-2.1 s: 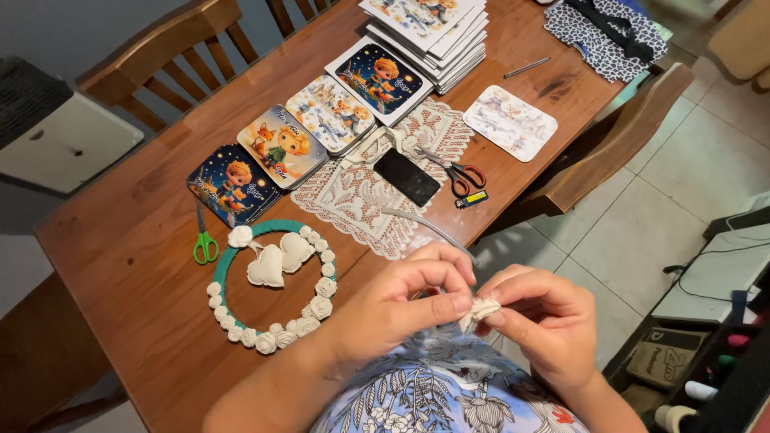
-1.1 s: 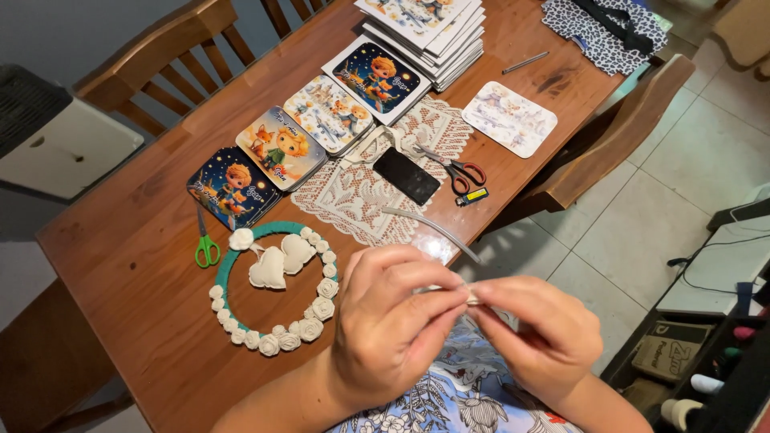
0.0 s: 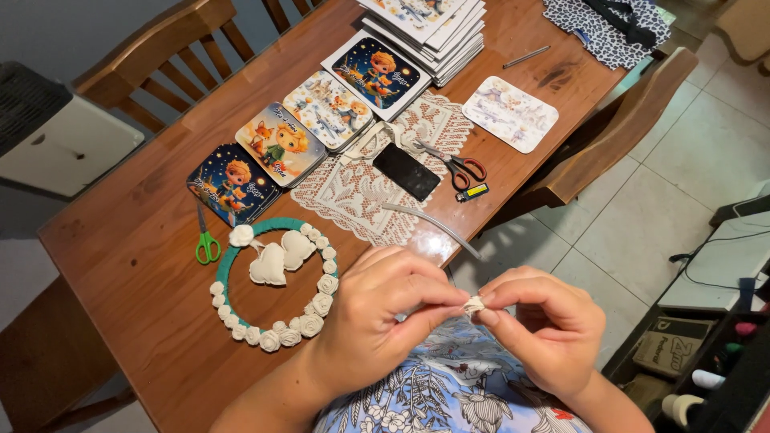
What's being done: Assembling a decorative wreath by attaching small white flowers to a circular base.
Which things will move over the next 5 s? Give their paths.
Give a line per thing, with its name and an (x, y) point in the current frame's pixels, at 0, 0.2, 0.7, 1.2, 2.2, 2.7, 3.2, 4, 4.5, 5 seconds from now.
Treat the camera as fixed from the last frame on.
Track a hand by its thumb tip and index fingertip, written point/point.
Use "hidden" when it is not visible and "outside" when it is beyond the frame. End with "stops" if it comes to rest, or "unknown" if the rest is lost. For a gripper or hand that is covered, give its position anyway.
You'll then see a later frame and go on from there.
white fabric ribbon rose: (474, 306) (475, 307) (474, 311) (475, 309) (481, 300) (500, 277) (525, 273) (510, 276) (500, 273) (487, 269)
left hand: (462, 304)/(462, 301) (457, 301)/(463, 302) (461, 309)/(464, 298) (460, 307)/(460, 303) (445, 297)/(451, 287) (487, 376)/(502, 381) (562, 397)/(592, 375) (504, 290)/(511, 270) (494, 286)/(496, 275) (485, 287)/(487, 269)
right hand: (481, 314)/(489, 305) (485, 312)/(489, 307) (486, 315)/(493, 305) (484, 315)/(489, 304) (488, 306)/(487, 291) (517, 282)/(516, 274) (550, 284)/(545, 273) (530, 295)/(516, 282) (511, 296)/(507, 278) (504, 296)/(493, 274)

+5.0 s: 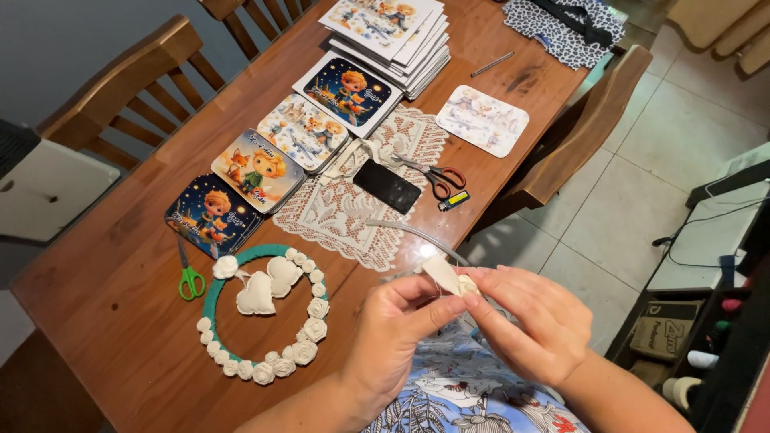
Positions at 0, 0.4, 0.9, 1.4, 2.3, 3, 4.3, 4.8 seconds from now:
white fabric ribbon rose: (463, 285) (442, 282) (303, 298) (295, 330) (329, 326) (338, 325) stops
yellow and black lighter: (454, 201) (454, 201) (454, 201) (464, 230) (481, 276) stops
left hand: (464, 302)/(465, 284) (440, 295)/(431, 294) (301, 305)/(306, 293) (290, 338)/(298, 323) (325, 331)/(333, 317) (331, 330)/(330, 331) stops
right hand: (480, 313)/(467, 291) (459, 311)/(447, 296) (520, 223)/(521, 225) (452, 206)/(441, 194) (480, 275)/(475, 285) (477, 272)/(469, 287) stops

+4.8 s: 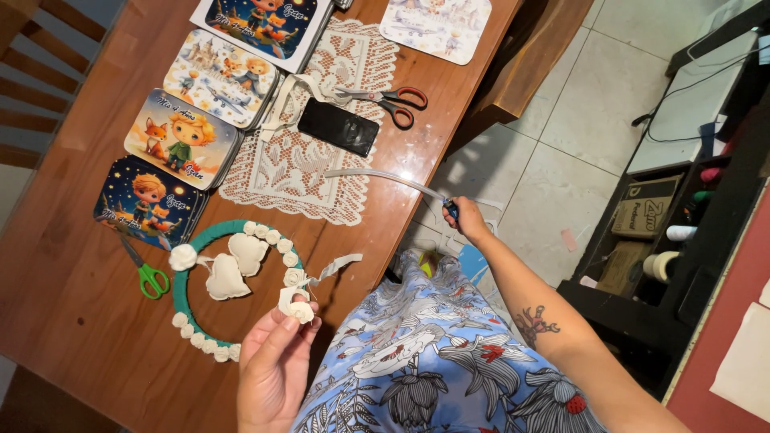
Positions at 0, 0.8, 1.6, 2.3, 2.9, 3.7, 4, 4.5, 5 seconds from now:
white fabric ribbon rose: (300, 312) (308, 296) (303, 305) (315, 304) (315, 294) (312, 294) (314, 297) (287, 289) (295, 281)
yellow and black lighter: (451, 208) (404, 154) (379, 159) stops
long translucent glue stick: (386, 174) (386, 174) (495, 147) (491, 315) (437, 355) (460, 345) (488, 276) (377, 177) (344, 191)
left hand: (294, 319)/(294, 318) (303, 305)/(311, 292) (304, 314)/(293, 323) (320, 317)/(310, 329) (312, 306)/(303, 313) (314, 306)/(303, 320) (317, 313)/(306, 320) (281, 304)/(276, 303) (289, 290)/(288, 302)
right hand: (456, 200)/(444, 213) (401, 156)/(408, 143) (441, 185)/(446, 170) (355, 334)/(345, 323) (349, 375)/(330, 348) (355, 328)/(340, 327) (360, 288)/(354, 280) (409, 197)/(425, 190) (313, 306)/(310, 302)

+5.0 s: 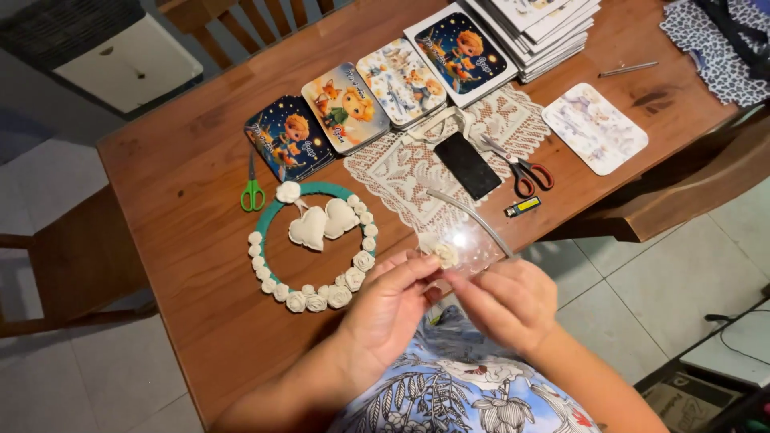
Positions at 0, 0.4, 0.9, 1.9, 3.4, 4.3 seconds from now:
white fabric ribbon rose: (444, 255) (448, 255) (445, 257) (448, 256) (668, 281) (720, 361)
left hand: (436, 259)/(428, 268) (441, 261)/(436, 256) (438, 262)/(439, 257) (442, 262)/(444, 261) (645, 427)/(674, 427) (673, 354)/(755, 352)
right hand: (451, 282)/(456, 276) (471, 274)/(463, 264) (456, 286)/(456, 266) (461, 282)/(457, 266) (675, 295)/(692, 299) (701, 362)/(717, 373)

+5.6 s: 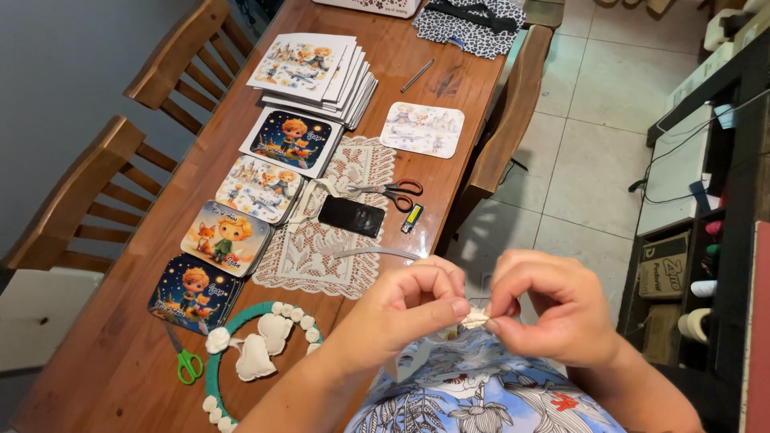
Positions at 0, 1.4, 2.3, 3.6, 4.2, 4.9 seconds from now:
white fabric ribbon rose: (475, 316) (460, 305) (455, 309) (463, 331) (450, 322) (456, 326)
left hand: (467, 308)/(445, 319) (452, 319)/(450, 306) (445, 324)/(445, 310) (452, 329)/(429, 325) (447, 335)/(441, 324) (451, 337)/(440, 321)
right hand: (481, 317)/(496, 316) (469, 314)/(478, 303) (461, 322)/(470, 313) (466, 331)/(479, 325) (462, 326)/(497, 320) (465, 328)/(473, 326)

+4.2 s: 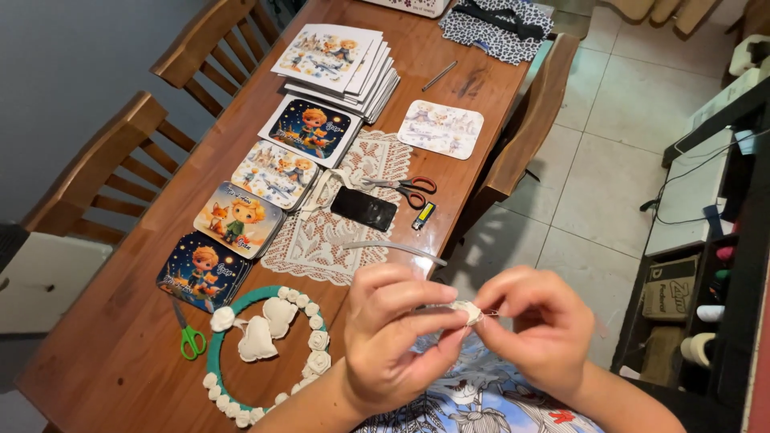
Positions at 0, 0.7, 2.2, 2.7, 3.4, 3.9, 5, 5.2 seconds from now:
white fabric ribbon rose: (467, 313) (473, 317) (481, 318) (473, 320) (469, 319) (467, 329) (464, 311) (460, 301)
left hand: (466, 324)/(461, 312) (469, 325)/(461, 308) (453, 319)/(466, 315) (463, 321)/(463, 314) (451, 319)/(451, 317) (451, 319)/(448, 329) (463, 322)/(465, 316) (463, 318)/(459, 313)
right hand: (477, 319)/(513, 316) (480, 321)/(489, 319) (486, 322)/(500, 315) (474, 331)/(482, 315) (477, 327)/(481, 318) (481, 335)/(481, 327) (474, 329)/(473, 307) (476, 326)/(475, 312)

